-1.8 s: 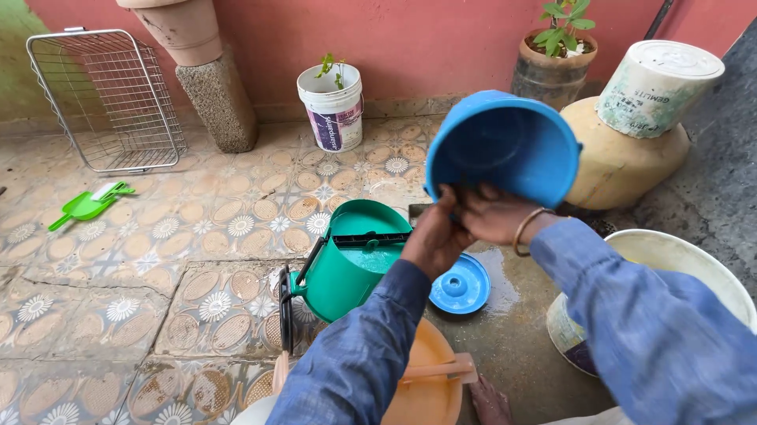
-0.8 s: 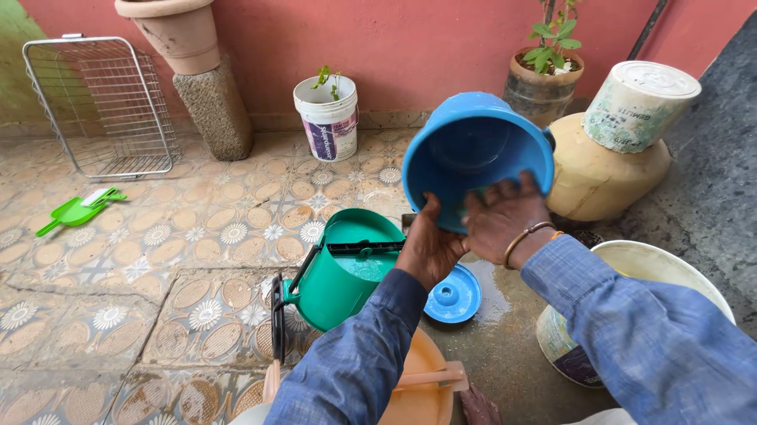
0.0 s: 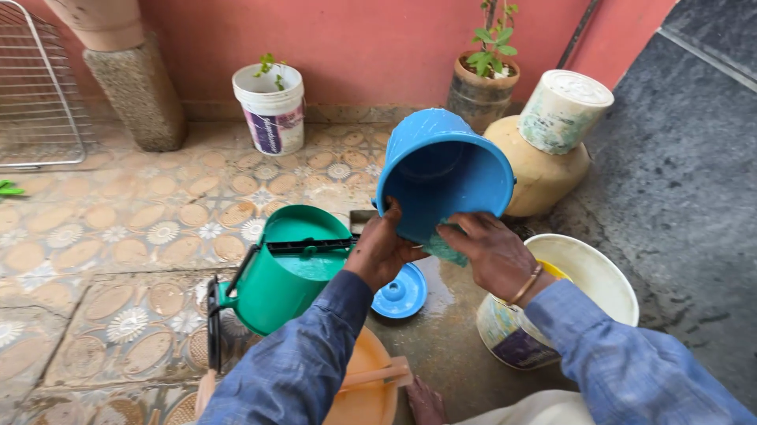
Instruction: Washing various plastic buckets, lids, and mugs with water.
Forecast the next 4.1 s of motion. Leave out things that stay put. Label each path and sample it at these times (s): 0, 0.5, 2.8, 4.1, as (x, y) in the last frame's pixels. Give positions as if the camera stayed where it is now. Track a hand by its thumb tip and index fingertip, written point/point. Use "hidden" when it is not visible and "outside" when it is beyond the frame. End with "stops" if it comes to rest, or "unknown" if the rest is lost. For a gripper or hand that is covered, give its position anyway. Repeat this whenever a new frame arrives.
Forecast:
small blue plastic bucket: (445, 175) (446, 188) (489, 212) (600, 234)
green scouring pad with steel wool: (446, 247) (566, 281) hidden hidden
left hand: (393, 197)/(418, 199) (401, 205)/(423, 210) (456, 236)/(461, 251) (607, 236)/(601, 230)
right hand: (476, 254)/(444, 227) (577, 285)/(568, 273) outside (647, 231)/(636, 236)

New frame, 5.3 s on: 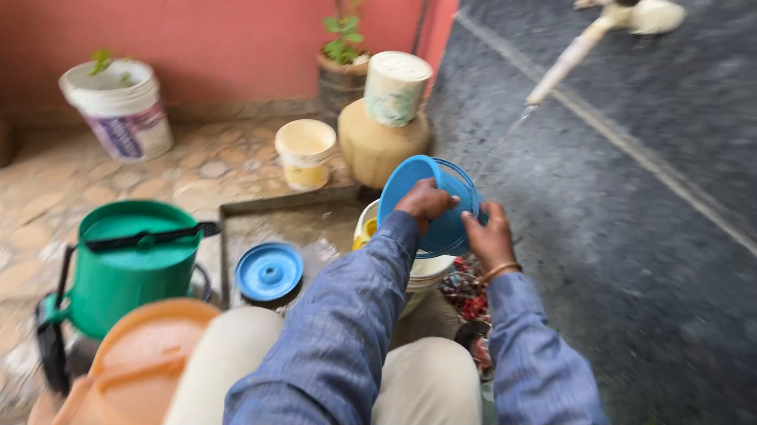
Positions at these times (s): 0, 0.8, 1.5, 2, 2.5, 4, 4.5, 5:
small blue plastic bucket: (431, 207) (472, 189) (450, 210) (462, 206) (482, 199) (468, 191) (487, 193) (442, 153)
left hand: (457, 198)/(451, 191) (470, 195)/(461, 161) (449, 184)/(413, 166) (463, 191)/(432, 164) (493, 195)/(495, 166) (418, 195)/(428, 212) (424, 194)/(437, 201) (364, 184)/(401, 199)
right hand: (468, 212)/(480, 207) (493, 178)/(503, 181) (492, 197)/(483, 202) (511, 202)/(500, 208) (522, 233)/(505, 223) (478, 190)/(478, 185) (468, 194)/(465, 192) (478, 179)/(473, 174)

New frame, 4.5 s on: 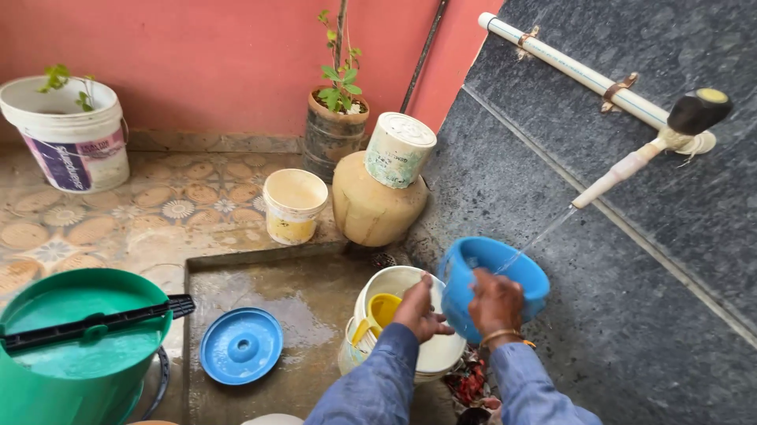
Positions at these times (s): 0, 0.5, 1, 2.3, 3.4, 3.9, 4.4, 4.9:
small blue plastic bucket: (492, 283) (439, 229) (445, 249) (436, 274) (470, 266) (479, 276) (463, 277) (454, 244)
left hand: (419, 273)/(430, 278) (355, 262)/(392, 277) (398, 250)/(411, 249) (392, 259)/(404, 260) (467, 289)/(473, 282) (461, 283)/(466, 282) (449, 251)/(438, 222) (433, 220)/(423, 207)
right hand: (471, 282)/(468, 280) (478, 261)/(472, 253) (477, 279)/(464, 265) (466, 294)/(440, 295) (469, 306)/(472, 279) (470, 302)/(477, 288) (482, 283)/(488, 269) (494, 274)/(474, 264)

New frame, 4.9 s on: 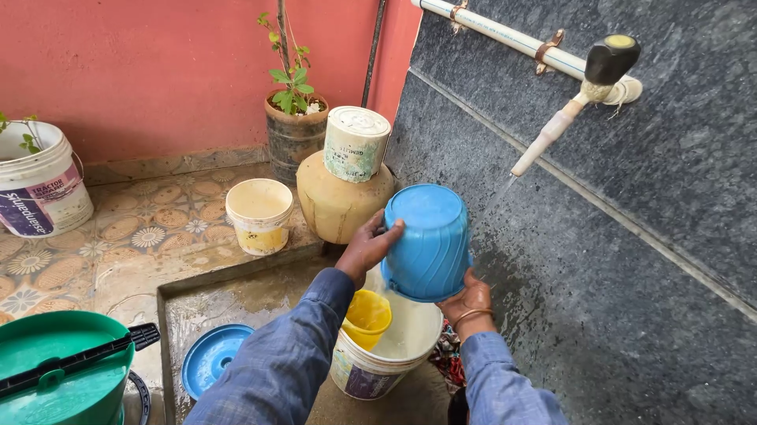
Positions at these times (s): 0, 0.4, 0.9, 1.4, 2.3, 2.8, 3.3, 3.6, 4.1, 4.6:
small blue plastic bucket: (427, 242) (440, 242) (445, 260) (410, 273) (420, 271) (409, 269) (437, 275) (440, 273) (435, 272) (428, 267)
black tap handle with yellow cap: (612, 59) (612, 59) (612, 59) (612, 59) (581, 84) stops
left hand: (400, 221)/(391, 209) (370, 247)/(373, 264) (377, 251)/(383, 256) (361, 247)/(366, 252) (367, 247)/(372, 248) (362, 247)/(367, 248) (400, 240)/(389, 240) (411, 250)/(406, 252) (415, 251)/(399, 249) (411, 253)/(388, 254)
right hand: (471, 266)/(450, 259) (460, 279)/(446, 267) (466, 290)/(453, 279) (505, 247)/(515, 258) (563, 104)/(611, 84) (460, 250)/(448, 254) (484, 264)/(466, 263) (489, 268)/(471, 265) (487, 265)/(470, 264) (484, 250)/(470, 254)

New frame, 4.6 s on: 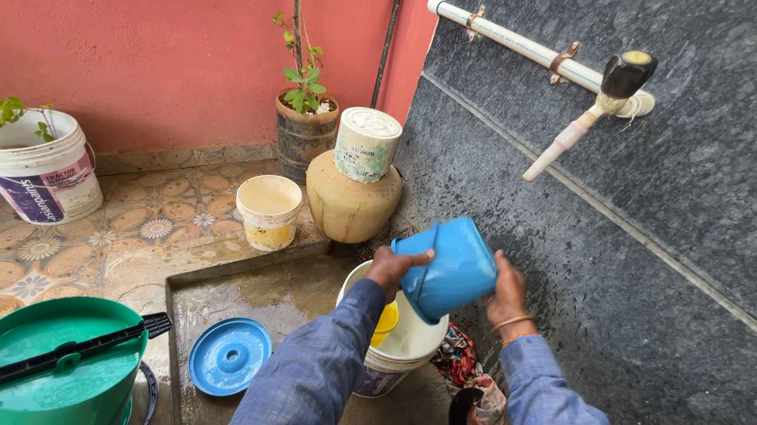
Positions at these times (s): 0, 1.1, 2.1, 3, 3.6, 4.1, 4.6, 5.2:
small blue plastic bucket: (446, 267) (441, 230) (434, 245) (438, 244) (432, 247) (433, 246) (439, 243) (358, 251)
left hand: (429, 253)/(404, 253) (397, 227)/(401, 236) (394, 241)/(400, 250) (401, 243)/(399, 255) (394, 235)/(399, 264) (395, 237)/(400, 265) (397, 239)/(400, 263) (309, 259)/(319, 255)
right hand: (504, 250)/(488, 253) (491, 232)/(466, 241) (477, 253)/(456, 258) (481, 251)/(463, 258) (469, 257)/(461, 269) (470, 257)/(463, 266) (473, 260)/(468, 269) (403, 262)/(386, 267)

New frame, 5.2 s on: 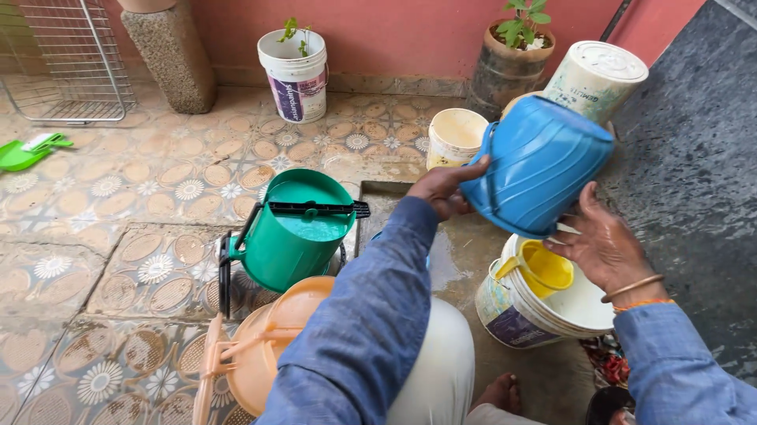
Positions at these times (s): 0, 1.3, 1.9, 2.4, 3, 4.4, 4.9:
small blue plastic bucket: (538, 166) (450, 220) (471, 165) (467, 98) (486, 52) (200, 221) (224, 257)
left hand: (486, 160)/(491, 164) (404, 258)/(378, 216) (451, 140)/(418, 145) (455, 99)/(423, 87) (479, 40)/(437, 44) (180, 214)/(170, 229) (211, 261)/(199, 269)
right hand: (592, 186)/(562, 192) (520, 222)/(490, 219) (519, 172)/(504, 171) (499, 120)/(491, 119) (524, 59)/(518, 65) (216, 212)/(223, 215) (237, 252)/(244, 254)

